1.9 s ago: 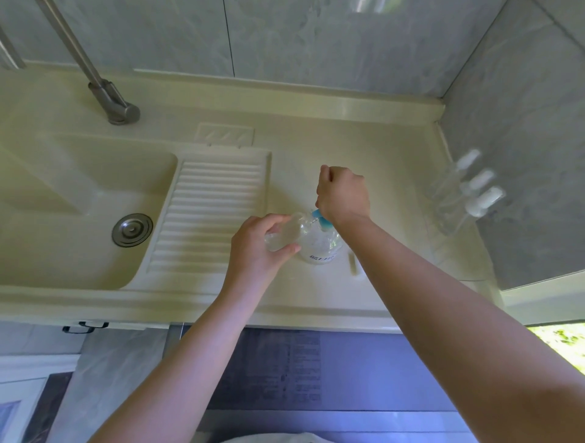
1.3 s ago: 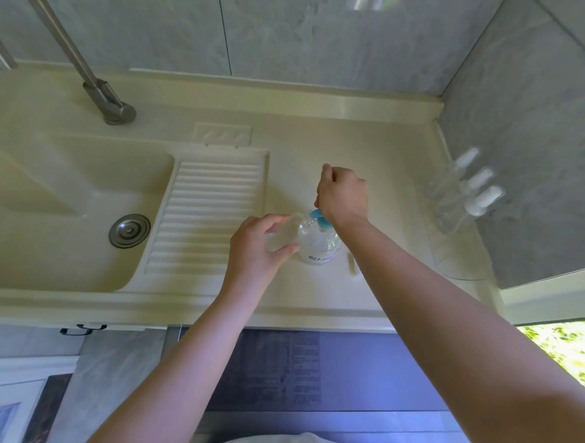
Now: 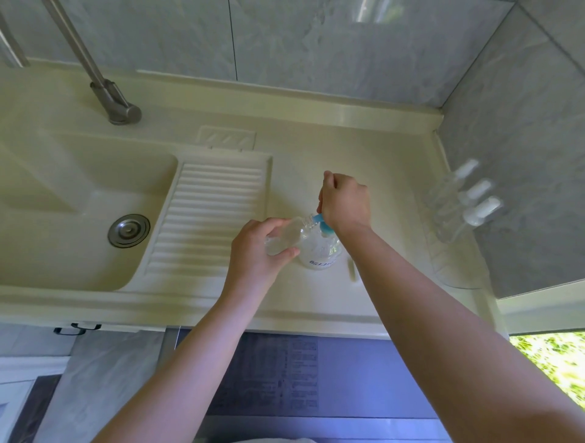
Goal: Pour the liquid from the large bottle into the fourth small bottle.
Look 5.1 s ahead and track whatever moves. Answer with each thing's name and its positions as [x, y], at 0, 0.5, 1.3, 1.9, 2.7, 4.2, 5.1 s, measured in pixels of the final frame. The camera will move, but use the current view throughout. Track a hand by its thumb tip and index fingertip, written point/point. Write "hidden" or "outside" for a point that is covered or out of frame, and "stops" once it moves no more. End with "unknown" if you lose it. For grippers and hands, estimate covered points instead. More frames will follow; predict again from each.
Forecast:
right hand: [331, 173]/[321, 200] [330, 175]/[321, 200] [330, 174]/[320, 199] [327, 179]/[319, 204] [335, 174]/[321, 198] [332, 176]/[320, 199] [335, 191]/[320, 202]

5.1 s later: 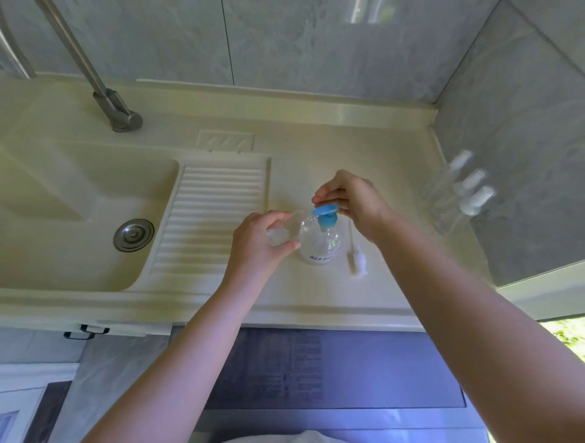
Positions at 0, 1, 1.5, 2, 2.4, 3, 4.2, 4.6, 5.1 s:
right hand: [331, 185]/[317, 197] [314, 177]/[310, 196] [323, 181]/[320, 197] [325, 179]/[321, 197] [323, 181]/[318, 199] [325, 179]/[321, 201] stops

